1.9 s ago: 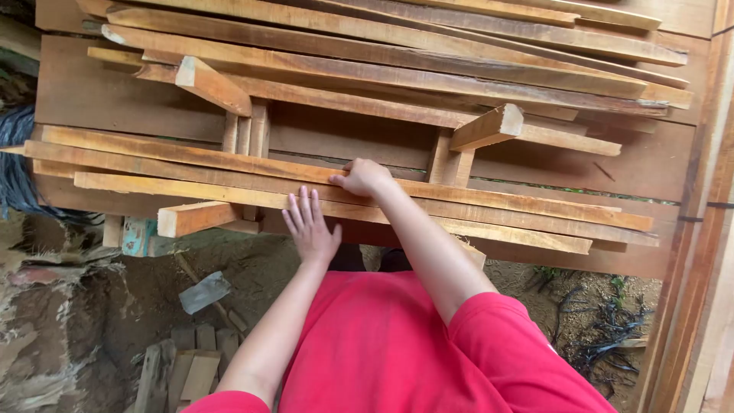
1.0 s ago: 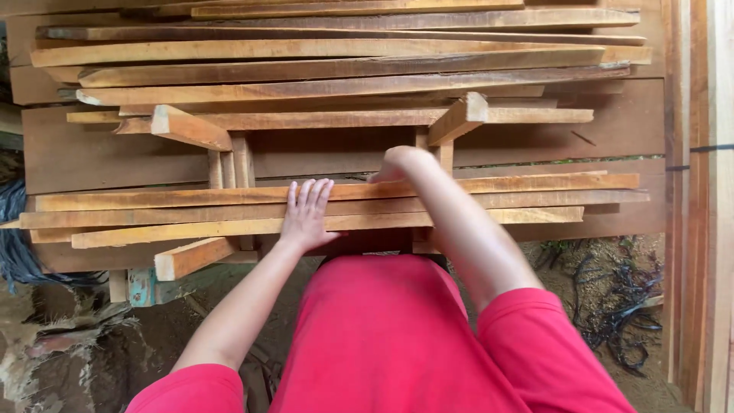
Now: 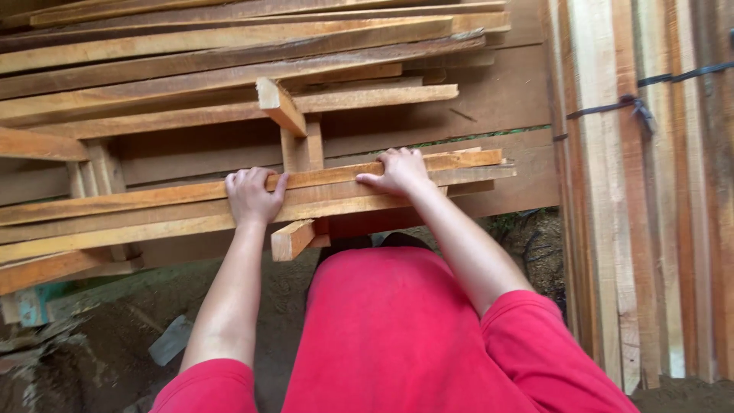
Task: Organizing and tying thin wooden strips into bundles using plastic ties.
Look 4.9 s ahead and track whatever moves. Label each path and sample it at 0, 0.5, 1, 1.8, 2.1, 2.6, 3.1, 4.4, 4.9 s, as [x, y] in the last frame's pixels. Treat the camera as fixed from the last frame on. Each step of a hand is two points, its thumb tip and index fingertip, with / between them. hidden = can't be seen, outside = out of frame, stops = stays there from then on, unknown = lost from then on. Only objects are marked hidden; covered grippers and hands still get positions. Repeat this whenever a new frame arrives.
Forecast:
bunch of thin wooden strips: [206, 208] [212, 205] [257, 194] [293, 179] [295, 171] [293, 164] [291, 166] stops
left hand: [288, 177]/[275, 176] [286, 172]/[276, 172] [412, 153]/[396, 137] [392, 160]/[384, 163] [395, 160]/[389, 161] [401, 157]/[394, 155] stops
right hand: [359, 178]/[379, 164] [372, 178]/[384, 161] [476, 165]/[481, 151] [508, 137]/[496, 145] [497, 144]/[487, 149] [492, 149]/[483, 152] [501, 145]/[492, 147] [494, 154]/[495, 155] [495, 151]/[496, 154]

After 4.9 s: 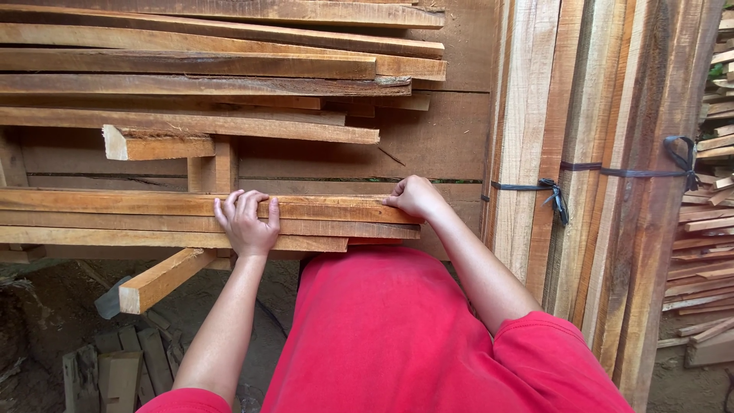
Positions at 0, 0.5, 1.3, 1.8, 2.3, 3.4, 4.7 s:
bunch of thin wooden strips: [115, 219] [114, 218] [111, 221] [116, 220] [117, 222] [117, 230] [127, 228]
left hand: [275, 199]/[268, 200] [271, 200]/[265, 201] [279, 203]/[269, 206] [281, 200]/[270, 203] [279, 199]/[270, 203] [294, 210]/[273, 193] [300, 210]/[278, 191]
right hand: [387, 204]/[392, 204] [385, 204]/[388, 195] [395, 204]/[395, 200] [413, 196]/[413, 193] [410, 167]/[392, 181] [418, 181]/[410, 177] [428, 203]/[416, 206]

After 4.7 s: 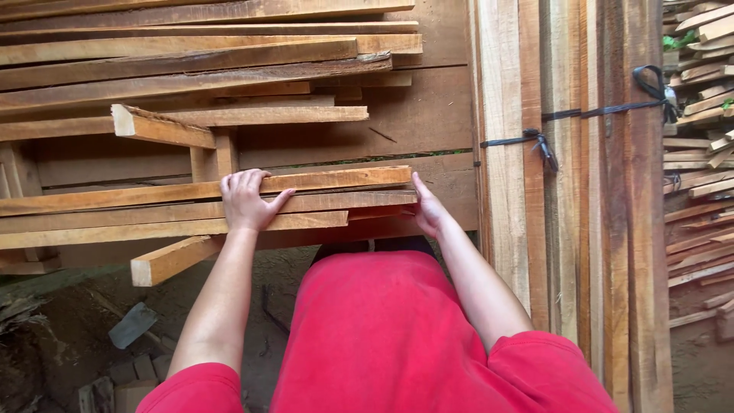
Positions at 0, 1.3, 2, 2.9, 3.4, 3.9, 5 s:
right hand: [414, 165]/[406, 178] [394, 194]/[397, 189] [434, 167]/[419, 174] [403, 174]/[410, 175] [400, 180]/[413, 169] [433, 154]/[426, 156] [385, 210]/[388, 200]

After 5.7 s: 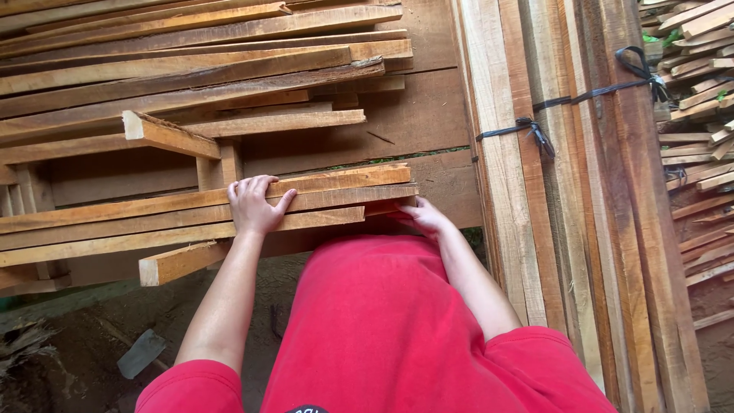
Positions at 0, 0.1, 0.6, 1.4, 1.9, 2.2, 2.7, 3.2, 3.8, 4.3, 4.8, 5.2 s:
right hand: [398, 208]/[399, 198] [399, 209]/[400, 198] [409, 205]/[409, 192] [440, 165]/[412, 172] [427, 168]/[404, 172] [395, 193]/[412, 162] [354, 228]/[355, 202] [360, 221]/[356, 203] [412, 213]/[411, 197] [438, 156]/[417, 156] [442, 143]/[415, 146] [405, 155]/[399, 152]

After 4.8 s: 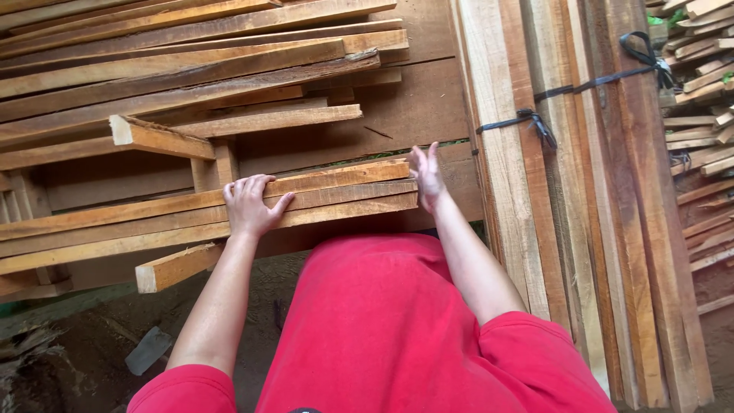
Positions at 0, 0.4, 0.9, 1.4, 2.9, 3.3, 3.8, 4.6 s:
bunch of thin wooden strips: [135, 224] [137, 223] [143, 218] [144, 214] [141, 212] [142, 214] [146, 217] [121, 228]
left hand: [292, 195]/[274, 179] [294, 193]/[277, 179] [305, 187]/[292, 179] [314, 180]/[298, 180] [308, 182]/[292, 176] [309, 182]/[294, 177] [310, 179]/[294, 175] [298, 179]/[292, 175]
right hand: [440, 142]/[413, 144] [403, 153]/[397, 150] [420, 139]/[395, 149] [408, 145]/[397, 149] [424, 141]/[401, 150] [421, 137]/[399, 149] [409, 150]/[407, 149] [289, 176]/[295, 166]

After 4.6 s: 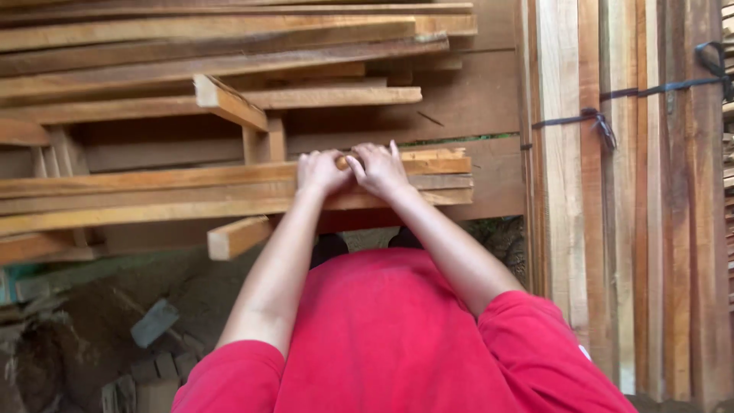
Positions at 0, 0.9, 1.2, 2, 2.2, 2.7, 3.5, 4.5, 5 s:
bunch of thin wooden strips: [178, 197] [170, 199] [164, 192] [158, 190] [161, 192] [161, 192] [158, 192] [178, 198] [163, 158]
left hand: [352, 163]/[343, 159] [270, 152]/[261, 163] [202, 161]/[203, 170] [150, 221]/[145, 158] [147, 223]/[144, 159] [155, 221]/[146, 162] [157, 223]/[148, 166] [157, 216]/[149, 178] [150, 182]/[147, 137]
right hand: [351, 159]/[354, 150] [334, 159]/[339, 157] [333, 156]/[339, 154] [141, 210]/[153, 163] [170, 222]/[151, 162] [159, 224]/[144, 161] [137, 185]/[162, 164] [215, 188]/[235, 196] [185, 136]/[209, 151]

